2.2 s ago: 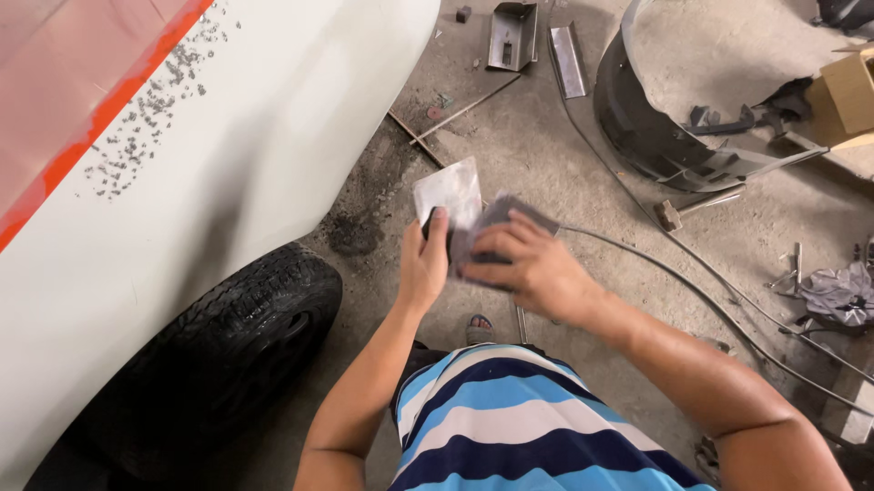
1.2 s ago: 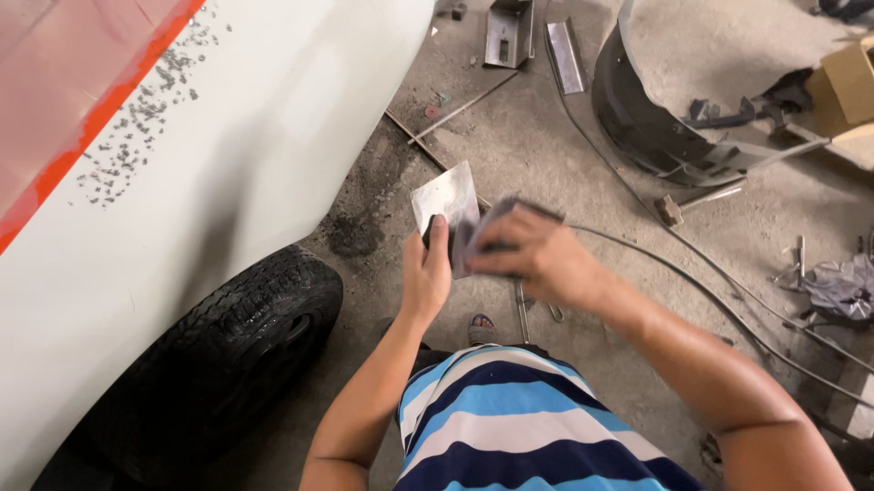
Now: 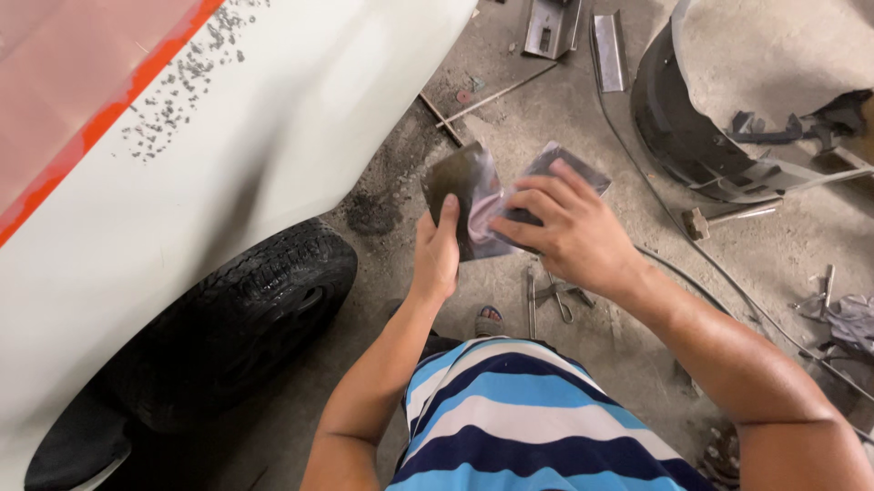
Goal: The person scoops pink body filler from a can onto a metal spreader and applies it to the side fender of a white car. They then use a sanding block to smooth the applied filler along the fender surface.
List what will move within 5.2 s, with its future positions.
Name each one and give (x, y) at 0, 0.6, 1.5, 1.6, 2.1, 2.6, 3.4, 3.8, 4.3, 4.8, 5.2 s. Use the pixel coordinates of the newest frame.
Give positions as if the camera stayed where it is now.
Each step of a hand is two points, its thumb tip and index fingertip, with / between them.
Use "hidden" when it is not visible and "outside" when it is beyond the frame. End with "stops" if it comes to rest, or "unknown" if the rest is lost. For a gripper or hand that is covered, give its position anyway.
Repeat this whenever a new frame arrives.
metal spreader with a blob of pink filler: (466, 202) (421, 189) (437, 187) (436, 188) (469, 203) (490, 216) (479, 214) (480, 201) (484, 213) (467, 198) (490, 186)
metal spreader with a dark grip: (550, 195) (505, 240) (539, 228) (522, 227) (585, 171) (568, 183) (543, 205) (544, 236) (521, 236) (571, 193) (546, 212)
left hand: (450, 200)/(471, 208) (393, 194)/(407, 188) (422, 195)/(445, 201) (414, 194)/(434, 191) (438, 202)/(458, 193) (476, 210)/(487, 231) (451, 210)/(479, 205) (472, 206)/(482, 227) (464, 204)/(495, 202) (446, 193)/(467, 187) (483, 202)/(484, 231)
right hand: (550, 231)/(499, 215) (528, 289)/(475, 275) (551, 273)/(494, 262) (541, 270)/(492, 261) (583, 215)/(533, 197) (554, 236)/(506, 219) (550, 246)/(514, 219) (554, 265)/(502, 252) (533, 270)/(497, 250) (563, 252)/(508, 222) (549, 245)/(504, 236)

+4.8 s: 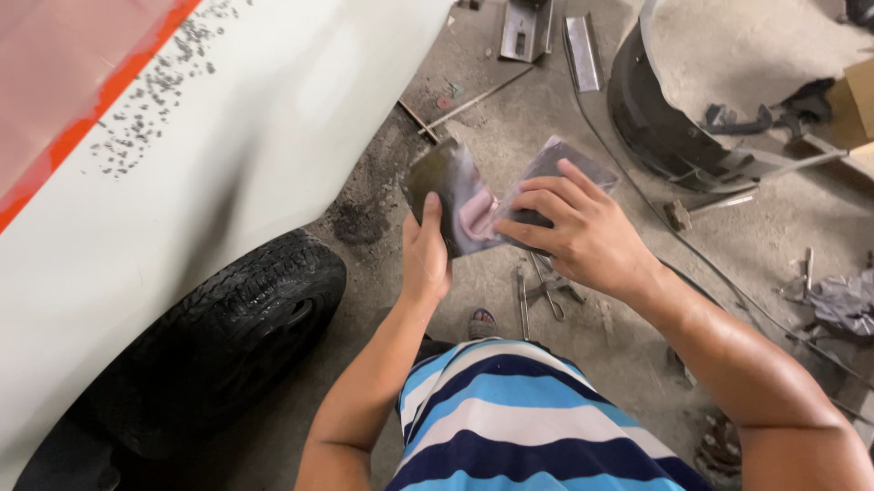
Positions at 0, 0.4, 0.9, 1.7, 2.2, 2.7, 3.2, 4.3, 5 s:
metal spreader with a blob of pink filler: (452, 199) (475, 186) (474, 224) (456, 219) (459, 209) (476, 201) (471, 214) (460, 209) (464, 206)
metal spreader with a dark grip: (554, 191) (531, 210) (489, 268) (492, 268) (559, 186) (534, 215) (493, 258) (502, 215) (538, 190)
left hand: (431, 195)/(452, 188) (468, 202)/(471, 231) (448, 220)/(478, 217) (426, 216)/(452, 216) (434, 209)/(446, 200) (467, 213)/(481, 227) (437, 209)/(465, 206) (433, 209)/(457, 204) (443, 203)/(465, 211)
right hand: (549, 250)/(493, 222) (535, 244)/(489, 236) (506, 284)/(478, 283) (511, 297)/(478, 286) (547, 244)/(511, 221) (535, 247)/(488, 239) (502, 289)/(483, 282) (518, 248)/(484, 222) (530, 232)/(482, 216)

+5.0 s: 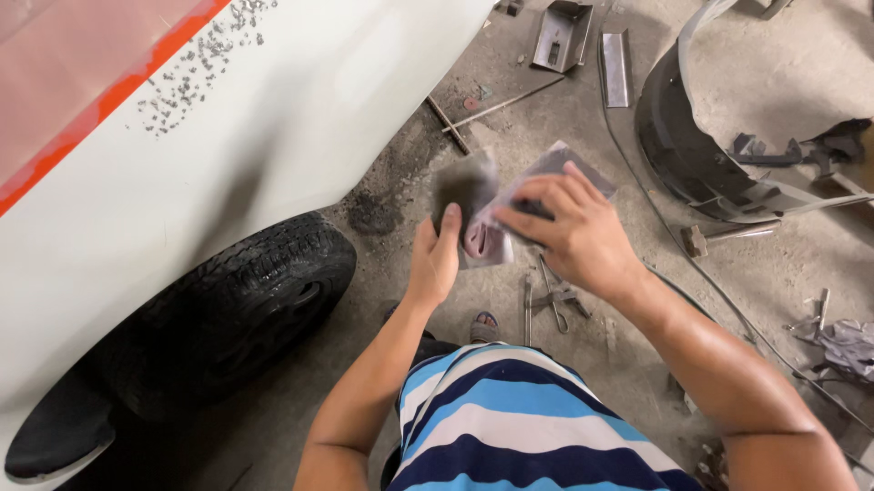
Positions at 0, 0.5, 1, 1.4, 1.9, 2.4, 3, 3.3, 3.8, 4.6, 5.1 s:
metal spreader with a blob of pink filler: (472, 207) (426, 192) (440, 194) (451, 194) (464, 196) (465, 220) (458, 212) (462, 222) (456, 208) (409, 210) (413, 242)
metal spreader with a dark grip: (549, 195) (513, 238) (563, 201) (550, 211) (523, 227) (498, 249) (534, 253) (500, 255) (563, 188) (501, 242) (480, 186)
left hand: (453, 202)/(473, 212) (402, 197)/(422, 189) (402, 195)/(426, 185) (430, 193)/(442, 190) (459, 203)/(461, 232) (444, 210)/(470, 206) (448, 205)/(458, 231) (439, 207)/(461, 206) (431, 207)/(447, 198) (390, 214)/(403, 209) (391, 241)/(406, 242)
right hand: (538, 236)/(492, 217) (529, 277)/(483, 266) (572, 215)/(546, 181) (535, 242)/(494, 218) (514, 262)/(478, 249) (507, 268)/(476, 252) (545, 287)/(492, 278) (512, 283)/(481, 274) (551, 241)/(510, 223) (531, 291)/(473, 276) (504, 216)/(450, 211)

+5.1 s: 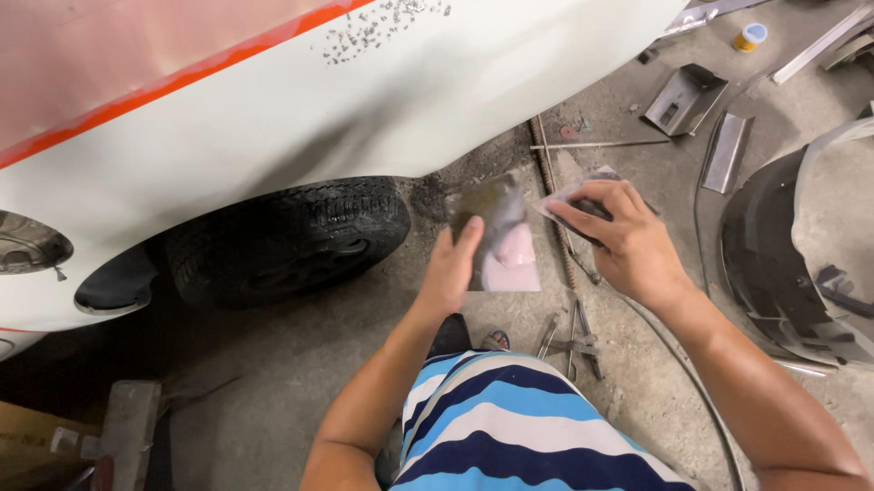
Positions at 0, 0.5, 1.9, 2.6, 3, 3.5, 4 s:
metal spreader with a blob of pink filler: (493, 235) (470, 220) (468, 211) (481, 203) (490, 199) (528, 192) (536, 127)
metal spreader with a dark grip: (590, 207) (531, 261) (519, 258) (580, 203) (556, 245) (617, 183) (798, 99)
left hand: (475, 226)/(486, 232) (444, 212)/(458, 208) (444, 204)/(458, 203) (468, 201)/(485, 195) (480, 195)/(491, 200) (500, 182)/(521, 177) (525, 134)/(517, 120)
right hand: (599, 243)/(553, 219) (533, 283)/(511, 274) (517, 287)/(495, 279) (567, 252)/(521, 227) (561, 292)/(508, 270) (619, 230)/(587, 203) (790, 113)/(759, 91)

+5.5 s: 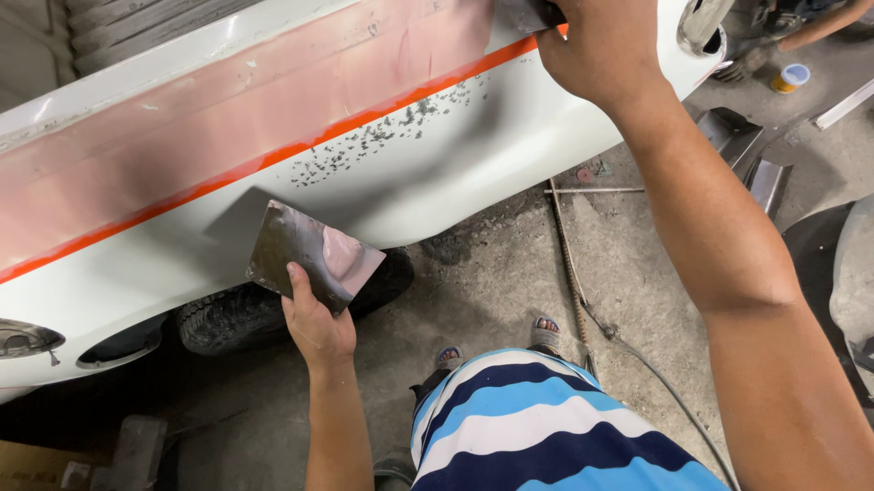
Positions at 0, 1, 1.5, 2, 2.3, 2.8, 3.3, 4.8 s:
metal spreader with a dark grip: (530, 12) (518, 21) (536, 30) (521, 46) (538, 78) (516, 18) (534, 64) (548, 61)
right hand: (558, 36)/(540, 13) (541, 53)/(527, 13) (556, 73)/(531, 18) (542, 82)/(512, 20) (548, 124)/(506, 74) (546, 49)/outside (548, 115)/(514, 61) (553, 92)/(532, 37)

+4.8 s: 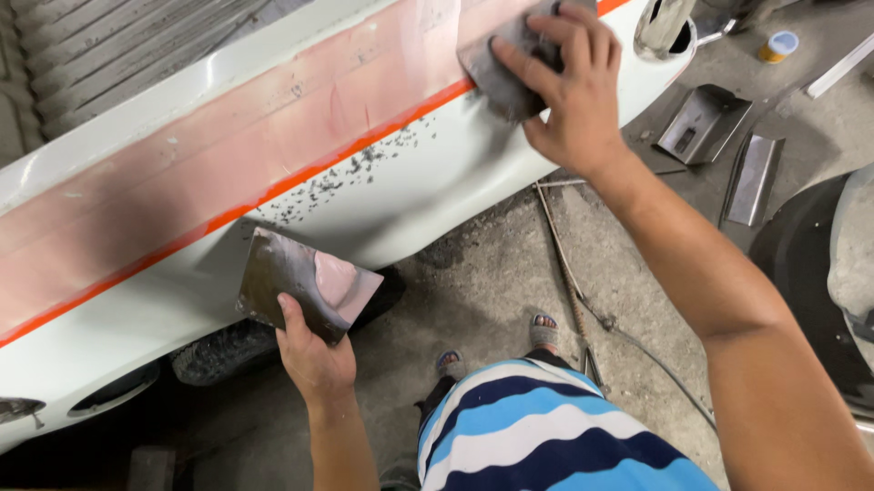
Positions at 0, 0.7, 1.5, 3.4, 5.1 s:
metal spreader with a blob of pink filler: (306, 285) (308, 275) (369, 157) (267, 211) (271, 218)
metal spreader with a dark grip: (522, 61) (547, 8) (502, 160) (495, 19) (535, 7)
left hand: (280, 296)/(286, 264) (281, 290)/(288, 259) (357, 180)/(370, 162) (247, 231)/(240, 200) (253, 232)/(248, 205)
right hand: (531, 92)/(501, 40) (546, 39)/(536, 5) (525, 203)/(466, 164) (528, 62)/(504, 13) (553, 46)/outside

